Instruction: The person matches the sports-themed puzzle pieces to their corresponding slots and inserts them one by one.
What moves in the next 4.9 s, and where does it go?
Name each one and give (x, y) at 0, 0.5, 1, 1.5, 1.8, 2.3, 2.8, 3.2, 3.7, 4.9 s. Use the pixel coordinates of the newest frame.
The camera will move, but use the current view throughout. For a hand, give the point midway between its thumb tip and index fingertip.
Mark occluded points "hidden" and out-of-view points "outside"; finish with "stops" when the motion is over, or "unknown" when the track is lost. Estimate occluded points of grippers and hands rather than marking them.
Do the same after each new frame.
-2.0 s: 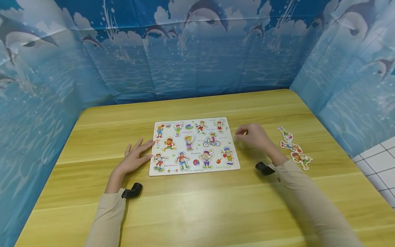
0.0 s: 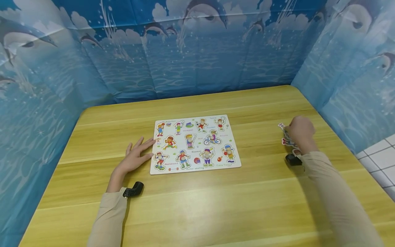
green-shirted badminton player puzzle piece: (286, 131) (285, 130) (285, 128) (274, 124) (265, 121) (246, 122) (231, 120) (219, 122) (204, 124) (187, 126)
right hand: (295, 131) (293, 132) (294, 129) (288, 126) (274, 120) (253, 119) (237, 119) (225, 120) (209, 121) (192, 121)

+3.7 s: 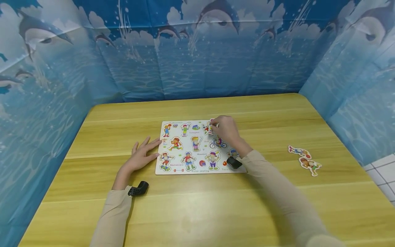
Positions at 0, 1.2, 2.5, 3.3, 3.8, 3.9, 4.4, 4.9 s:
green-shirted badminton player puzzle piece: (211, 127) (194, 128) (184, 128) stops
right hand: (216, 124) (199, 124) (191, 128) (189, 128) (192, 126) (195, 125) (213, 124) (238, 127)

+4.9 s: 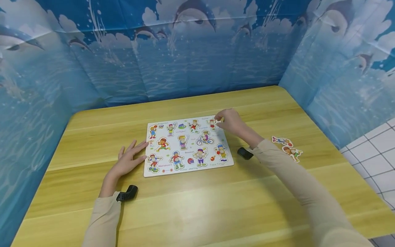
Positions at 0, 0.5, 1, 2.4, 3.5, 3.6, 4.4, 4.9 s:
basketball player puzzle piece: (282, 141) (282, 141) hidden (280, 141) (266, 133) (262, 132) (234, 125) (219, 124)
right hand: (222, 122) (243, 126) (264, 129) (287, 143) (273, 134) (269, 132) (239, 124) (223, 123)

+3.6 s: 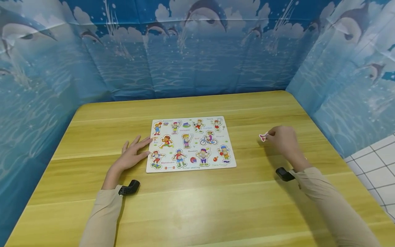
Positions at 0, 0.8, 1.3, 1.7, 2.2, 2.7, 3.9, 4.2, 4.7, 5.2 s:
basketball player puzzle piece: (267, 136) (238, 127) (224, 125) (210, 128) (200, 125) (192, 125) (171, 128) (169, 126) (164, 128) (159, 129)
right hand: (274, 136) (245, 127) (229, 124) (214, 125) (204, 123) (196, 123) (177, 125) (174, 125) (169, 127) (166, 129)

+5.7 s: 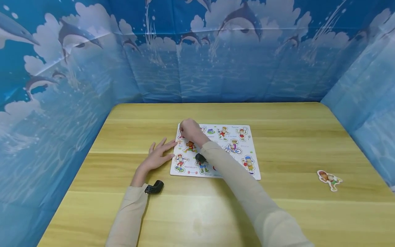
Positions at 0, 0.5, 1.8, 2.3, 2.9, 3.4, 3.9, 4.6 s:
right hand: (189, 134) (189, 133) (268, 138) (289, 147) (318, 159) (331, 175) stops

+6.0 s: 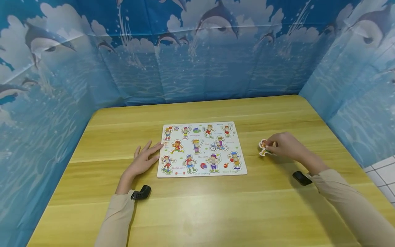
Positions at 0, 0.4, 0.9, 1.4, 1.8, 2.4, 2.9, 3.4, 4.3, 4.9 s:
runner puzzle piece: (266, 147) (255, 144) (240, 144) (222, 145) (209, 144) (195, 144) (184, 143) (177, 146) stops
right hand: (272, 149) (261, 145) (246, 144) (227, 145) (215, 144) (199, 143) (190, 143) (183, 144) (183, 147) (190, 138)

